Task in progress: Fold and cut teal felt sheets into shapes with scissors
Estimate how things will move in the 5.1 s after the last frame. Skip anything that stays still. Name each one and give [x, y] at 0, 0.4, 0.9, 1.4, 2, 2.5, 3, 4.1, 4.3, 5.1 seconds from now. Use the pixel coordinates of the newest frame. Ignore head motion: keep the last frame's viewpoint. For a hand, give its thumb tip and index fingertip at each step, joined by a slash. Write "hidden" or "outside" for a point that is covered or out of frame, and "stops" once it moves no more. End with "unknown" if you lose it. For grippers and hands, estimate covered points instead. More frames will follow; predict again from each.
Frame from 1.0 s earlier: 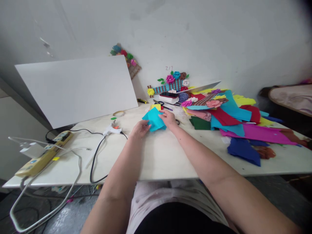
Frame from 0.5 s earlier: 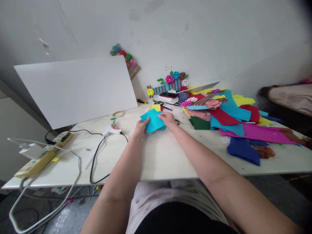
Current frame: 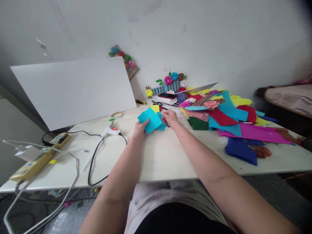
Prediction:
teal felt sheet: [150, 120] [149, 120] [148, 119] [145, 119] [143, 118] [142, 118] [141, 117] [141, 116] [138, 116] [138, 117]
black-handled scissors: [173, 122] [173, 122] [168, 120] [170, 117] [166, 116] [166, 118] [167, 118] [156, 122] [157, 121] [161, 117]
left hand: [150, 119]/[148, 118] [150, 119]/[148, 118] [148, 119]/[147, 117] [145, 117]/[144, 115] [142, 116]/[141, 115] [141, 117]/[140, 115] [140, 117]/[139, 115] [140, 117]/[142, 114] [137, 117]/[137, 114] [137, 117]/[137, 114]
right hand: [161, 113]/[160, 116] [171, 120]/[173, 118] [171, 123]/[171, 119] [173, 119]/[174, 115] [166, 111]/[166, 115] [168, 112]/[166, 120] [169, 114]/[169, 120] [161, 121]/[160, 127] [163, 120]/[161, 126] [171, 114]/[168, 121]

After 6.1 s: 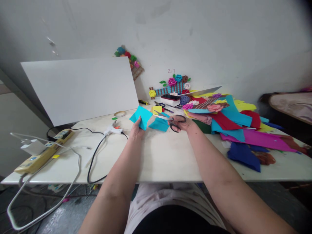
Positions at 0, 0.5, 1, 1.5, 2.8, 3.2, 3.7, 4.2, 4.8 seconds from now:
black-handled scissors: [171, 120] [166, 121] [164, 120] [163, 118] [162, 120] stops
left hand: [141, 116]/[139, 114] [143, 116]/[143, 113] stops
right hand: [171, 117]/[170, 123] [166, 120]/[164, 126] [164, 115]/[162, 124] [164, 113]/[161, 122] [161, 117]/[160, 123] [161, 115]/[158, 122] [161, 114]/[160, 123] [162, 112]/[158, 122] [160, 116]/[157, 122]

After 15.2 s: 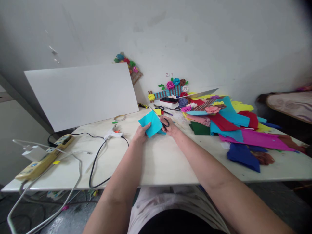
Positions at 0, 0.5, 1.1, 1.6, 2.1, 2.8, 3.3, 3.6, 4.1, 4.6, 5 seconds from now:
black-handled scissors: [162, 121] [162, 121] [164, 115] [178, 118] [178, 120] [182, 123] stops
left hand: [152, 122]/[152, 120] [153, 124]/[154, 121] [151, 122]/[150, 120] [147, 120]/[145, 118] [147, 121]/[146, 119] [146, 122]/[146, 120] [148, 123]/[149, 119] [149, 122]/[149, 120] [152, 125]/[151, 123] [149, 122]/[146, 123] [148, 121]/[145, 123]
right hand: [159, 117]/[159, 121] [161, 115]/[159, 122] [161, 114]/[163, 117] [176, 121]/[179, 120] [178, 123]/[181, 121] unknown

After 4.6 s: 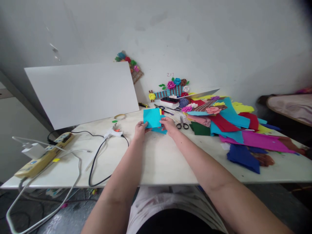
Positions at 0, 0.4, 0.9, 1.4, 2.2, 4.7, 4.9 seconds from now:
teal felt sheet: [152, 118] [151, 117] [151, 118] [154, 119] [156, 119] [162, 117] [162, 117]
left hand: [149, 121]/[146, 123] [148, 121]/[145, 122] [149, 121]/[146, 122] [152, 121]/[148, 123] [150, 120]/[149, 123] [137, 124]/[127, 123] [139, 124]/[130, 123]

